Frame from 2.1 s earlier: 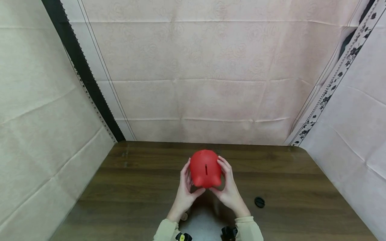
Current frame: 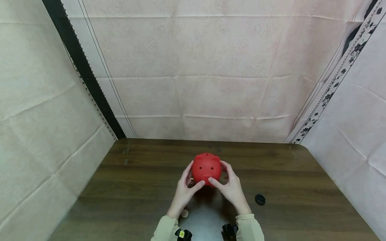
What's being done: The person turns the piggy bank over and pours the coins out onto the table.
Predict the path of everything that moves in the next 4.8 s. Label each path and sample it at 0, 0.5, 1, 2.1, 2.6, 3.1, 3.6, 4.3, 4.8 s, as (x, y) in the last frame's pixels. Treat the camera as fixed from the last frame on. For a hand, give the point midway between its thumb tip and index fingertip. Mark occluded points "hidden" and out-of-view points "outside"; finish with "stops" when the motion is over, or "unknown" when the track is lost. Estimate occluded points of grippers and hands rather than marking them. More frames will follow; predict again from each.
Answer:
red piggy bank: (207, 169) (209, 167) (207, 169) (208, 171) (209, 166) (207, 168) (212, 165) (216, 167) (209, 164)
right hand: (213, 170) (214, 172) (213, 173) (212, 172) (213, 171) (213, 172) (220, 166) (223, 167) (214, 169)

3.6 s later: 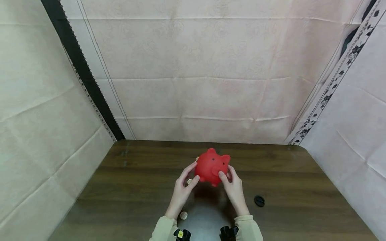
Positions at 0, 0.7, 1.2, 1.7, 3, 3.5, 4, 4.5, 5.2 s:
red piggy bank: (212, 167) (216, 169) (208, 166) (206, 166) (204, 170) (204, 170) (206, 168) (206, 171) (208, 177)
right hand: (219, 168) (222, 168) (213, 170) (212, 171) (210, 172) (211, 172) (211, 172) (212, 174) (214, 176)

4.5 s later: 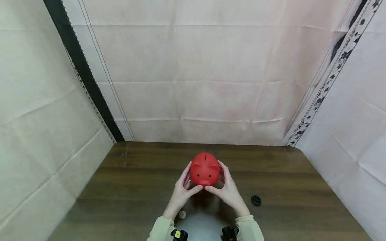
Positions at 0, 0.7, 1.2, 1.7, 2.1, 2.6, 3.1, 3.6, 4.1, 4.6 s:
red piggy bank: (204, 170) (206, 176) (210, 176) (210, 175) (211, 172) (210, 171) (211, 174) stops
left hand: (195, 173) (196, 174) (201, 174) (201, 172) (201, 175) (199, 177) (200, 182) (201, 180) (207, 177) (210, 177)
right hand: (210, 173) (212, 175) (217, 174) (217, 174) (217, 176) (216, 178) (218, 181) (217, 181) (212, 185) (212, 185)

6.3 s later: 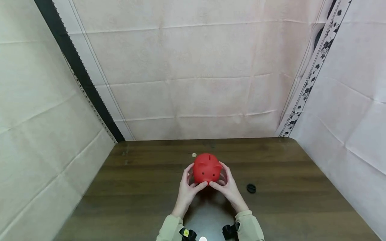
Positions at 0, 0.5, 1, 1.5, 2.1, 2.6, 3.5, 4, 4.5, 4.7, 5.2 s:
right hand: (213, 171) (214, 173) (207, 172) (209, 171) (210, 172) (207, 176) (213, 171) stops

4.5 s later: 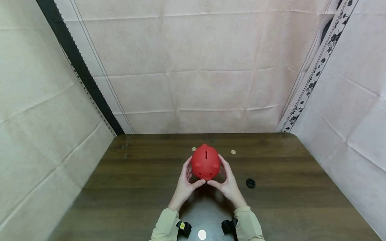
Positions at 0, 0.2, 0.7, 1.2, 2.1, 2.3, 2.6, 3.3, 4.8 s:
red piggy bank: (206, 163) (205, 164) (202, 167) (201, 170) (204, 163) (204, 161) (204, 161) stops

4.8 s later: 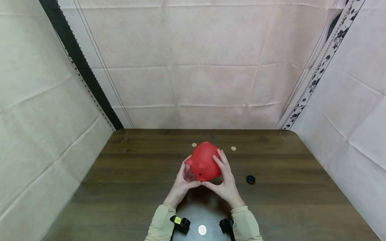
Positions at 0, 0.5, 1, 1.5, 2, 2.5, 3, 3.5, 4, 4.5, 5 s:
red piggy bank: (204, 161) (201, 163) (202, 164) (207, 161) (209, 164) (210, 165) (208, 166) (207, 165) (207, 169) stops
left hand: (197, 168) (192, 164) (188, 161) (185, 161) (197, 166) stops
right hand: (206, 169) (207, 165) (208, 166) (214, 162) (211, 166) (212, 169) (211, 168) (210, 166) (213, 163) (214, 164) (211, 165)

